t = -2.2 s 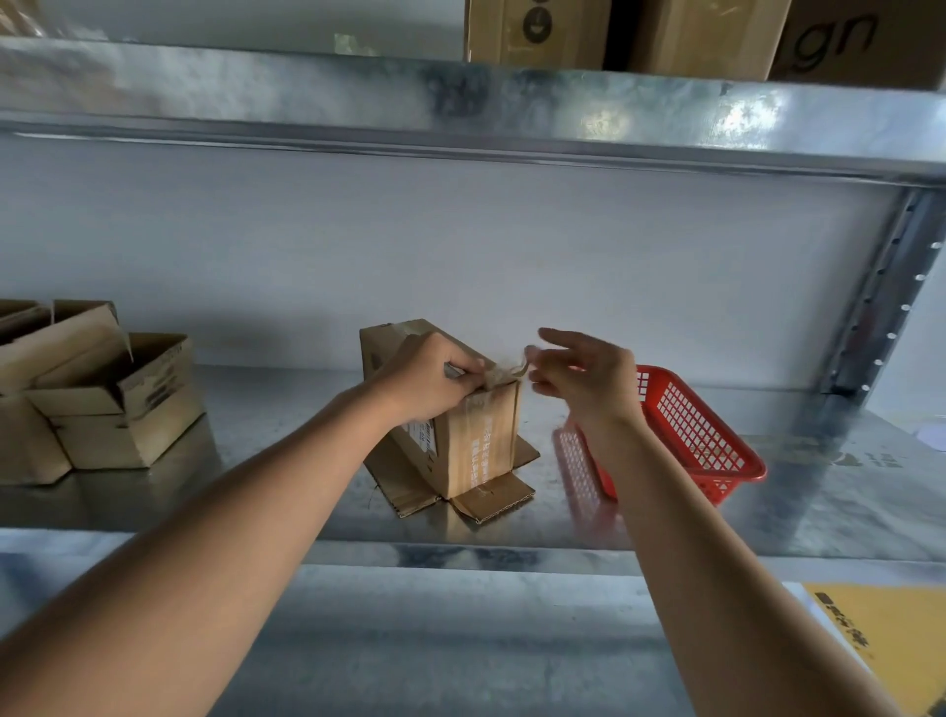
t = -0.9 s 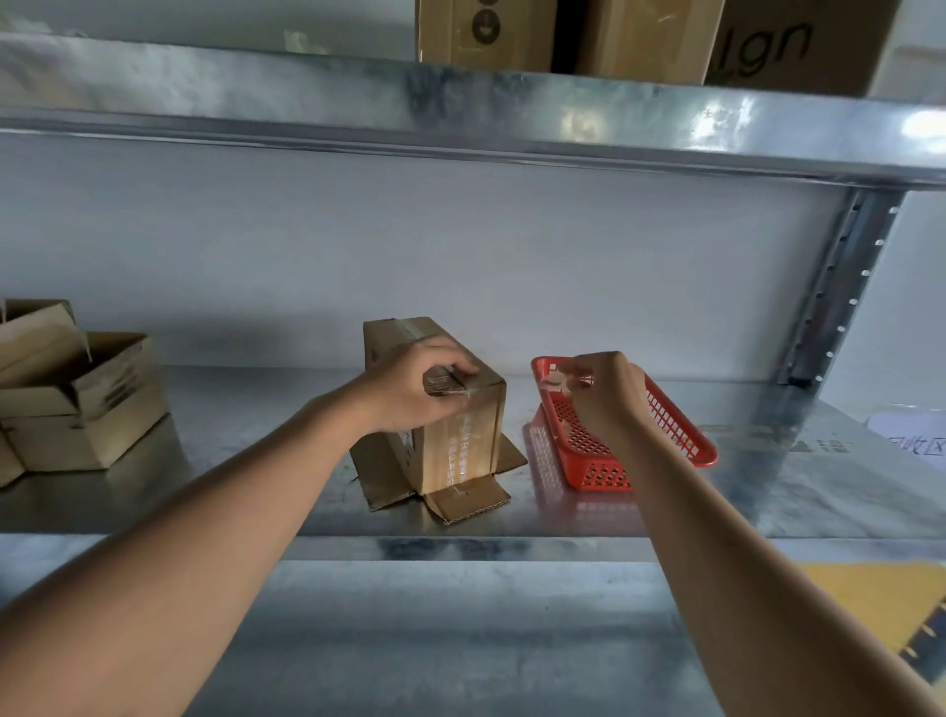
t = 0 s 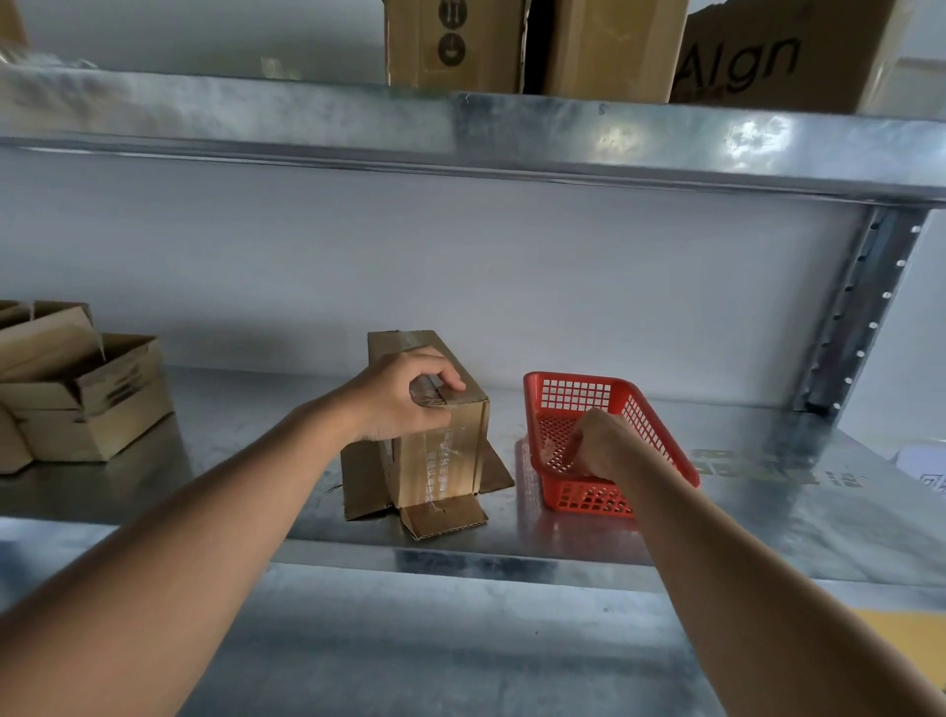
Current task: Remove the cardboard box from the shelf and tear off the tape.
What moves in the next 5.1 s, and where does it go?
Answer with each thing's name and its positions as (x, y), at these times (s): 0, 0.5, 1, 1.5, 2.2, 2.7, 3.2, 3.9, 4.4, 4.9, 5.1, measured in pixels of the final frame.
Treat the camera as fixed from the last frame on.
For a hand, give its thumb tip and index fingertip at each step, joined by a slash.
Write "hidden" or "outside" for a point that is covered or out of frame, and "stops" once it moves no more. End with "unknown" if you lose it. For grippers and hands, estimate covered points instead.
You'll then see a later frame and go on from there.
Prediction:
cardboard box with white shipping label: (427, 424) (431, 422) (431, 420) (428, 423) (427, 425) (418, 427) (393, 432) (364, 430) (356, 431) stops
crumpled piece of clear tape: (571, 467) (563, 467) (565, 469) (543, 448) (552, 447) stops
left hand: (450, 414)/(464, 391) (453, 412)/(467, 389) (456, 410)/(470, 388) (451, 412)/(465, 388) (449, 414)/(464, 390) (436, 430)/(444, 375) (433, 444)/(434, 382) (447, 425)/(437, 385) (438, 421)/(447, 382) (445, 421)/(436, 387) (421, 417)/(408, 386)
right hand: (575, 460)/(574, 451) (577, 461)/(556, 441) (570, 471)/(566, 464) (550, 443)/(559, 438) (580, 397)/(567, 391) (459, 402)/(448, 390) (468, 390)/(466, 385) (462, 416)/(463, 389) (464, 404)/(462, 405) (454, 373)/(465, 373) (445, 382)/(451, 378)

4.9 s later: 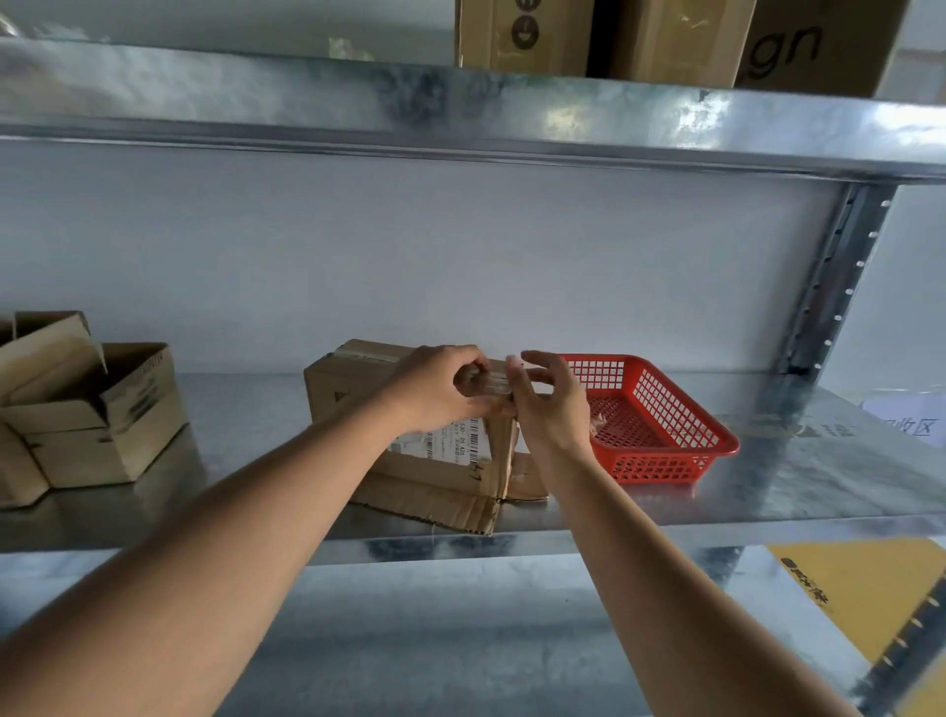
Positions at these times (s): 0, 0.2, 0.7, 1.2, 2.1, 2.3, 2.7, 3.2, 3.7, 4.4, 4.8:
left hand: (515, 407)/(491, 374) (495, 405)/(463, 375) (469, 407)/(447, 375) (471, 402)/(445, 375) (481, 415)/(458, 367) (481, 416)/(453, 377) (486, 405)/(455, 385) (483, 403)/(459, 374) (484, 402)/(459, 373) (482, 402)/(450, 382) (482, 402)/(457, 372)
right hand: (513, 360)/(519, 358) (500, 369)/(502, 365) (489, 380)/(496, 377) (498, 372)/(497, 372) (498, 386)/(498, 377) (505, 376)/(503, 375) (519, 383)/(501, 371) (488, 377)/(497, 369) (491, 379)/(494, 373) (509, 387)/(497, 374) (514, 371)/(500, 364)

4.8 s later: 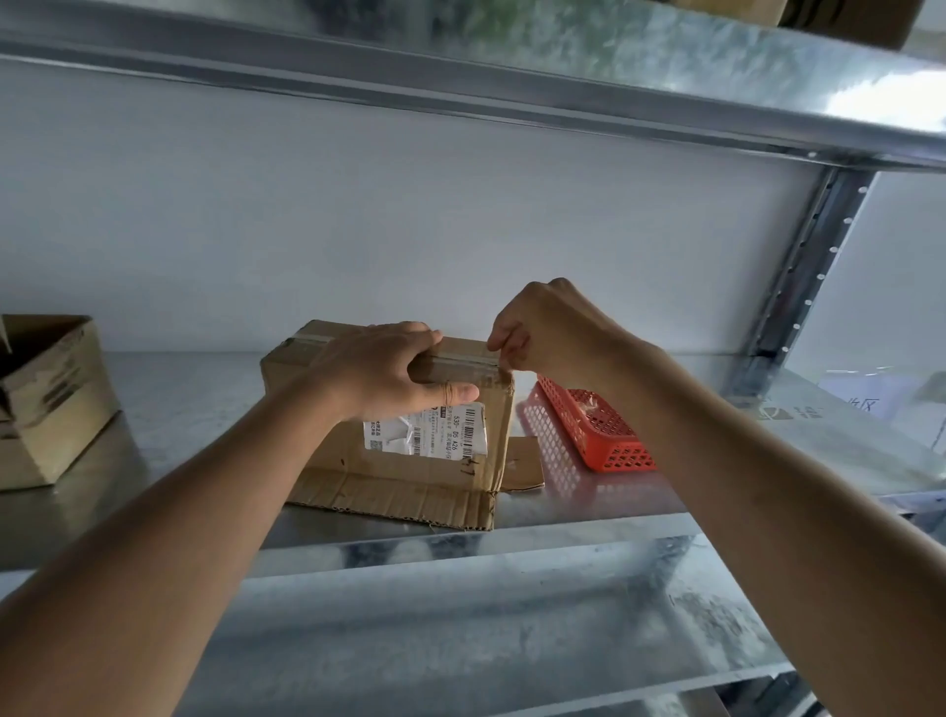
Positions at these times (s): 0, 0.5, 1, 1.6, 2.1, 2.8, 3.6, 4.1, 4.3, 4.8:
cardboard box with white shipping label: (393, 415) (394, 416) (394, 415) (408, 416) (431, 414) (434, 412) (428, 419) (425, 417) (425, 415) (410, 419)
left hand: (477, 389)/(443, 353) (479, 387)/(445, 341) (479, 387)/(445, 337) (464, 377)/(450, 347) (495, 403)/(465, 349) (490, 399)/(466, 353) (522, 417)/(462, 368) (523, 418)/(464, 363) (522, 414)/(461, 364) (415, 338)/(419, 324)
right hand: (508, 353)/(493, 345) (516, 362)/(498, 354) (515, 369)/(502, 353) (514, 361)/(499, 346) (516, 387)/(524, 361) (504, 399)/(510, 385) (503, 358)/(504, 361) (506, 358)/(491, 357) (512, 357)/(491, 363) (532, 368)/(512, 361)

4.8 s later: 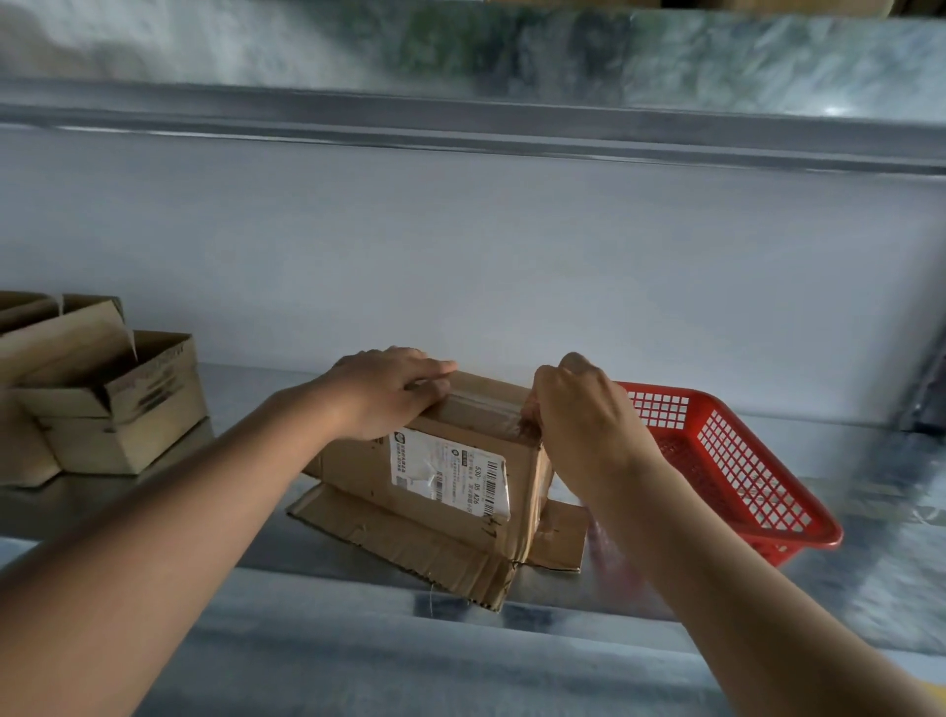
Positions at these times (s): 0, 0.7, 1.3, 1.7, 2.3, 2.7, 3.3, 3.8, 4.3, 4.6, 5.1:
cardboard box with white shipping label: (429, 461) (428, 456) (437, 451) (435, 450) (428, 453) (401, 460) (413, 469) (415, 469) (423, 454) stops
left hand: (446, 377)/(458, 362) (408, 363)/(428, 356) (401, 380)/(416, 370) (397, 380)/(419, 369) (397, 386)/(416, 372) (397, 401)/(388, 389) (418, 419)/(431, 363) (419, 428)/(430, 377) (482, 421)/(440, 388) (488, 421)/(505, 377) (501, 418)/(507, 393)
right hand: (564, 421)/(543, 411) (538, 407)/(533, 403) (510, 400)/(475, 367) (462, 382)/(457, 388) (488, 390)/(487, 393) (424, 383)/(447, 366) (447, 465)/(449, 396) (452, 468)/(439, 419) (515, 432)/(504, 415) (523, 426)/(511, 413) (559, 414)/(548, 395)

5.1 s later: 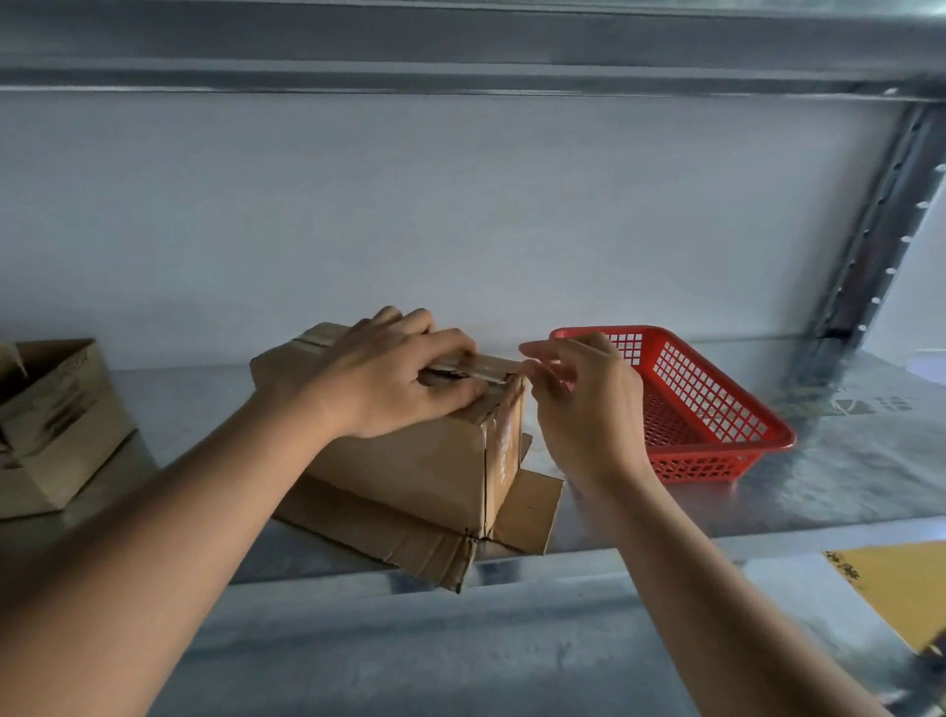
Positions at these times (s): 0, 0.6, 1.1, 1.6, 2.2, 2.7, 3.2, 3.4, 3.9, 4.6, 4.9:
left hand: (481, 379)/(477, 354) (485, 385)/(478, 355) (482, 383)/(479, 357) (484, 380)/(483, 357) (485, 379)/(477, 354) (480, 381)/(462, 373) (476, 383)/(460, 373) (474, 385)/(459, 376) (456, 378)/(463, 370) (442, 363)/(469, 354) (444, 350)/(461, 361)
right hand: (535, 367)/(521, 349) (522, 397)/(519, 383) (511, 392)/(513, 383) (500, 377)/(500, 396) (496, 365)/(499, 362) (502, 368)/(492, 367) (521, 374)/(488, 380) (521, 370)/(486, 380) (490, 368)/(482, 380) (476, 361)/(483, 367) (476, 373)/(468, 378)

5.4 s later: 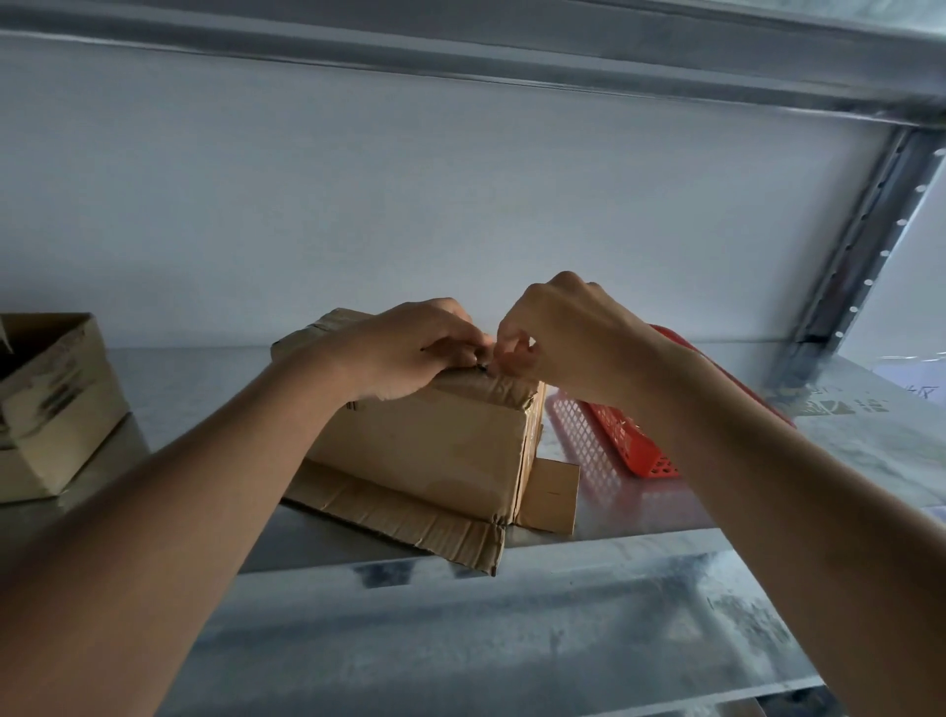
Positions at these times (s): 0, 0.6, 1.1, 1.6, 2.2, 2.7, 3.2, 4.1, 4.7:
left hand: (474, 350)/(496, 358) (454, 341)/(479, 362) (449, 340)/(484, 350) (467, 365)/(483, 352) (469, 352)/(487, 350) stops

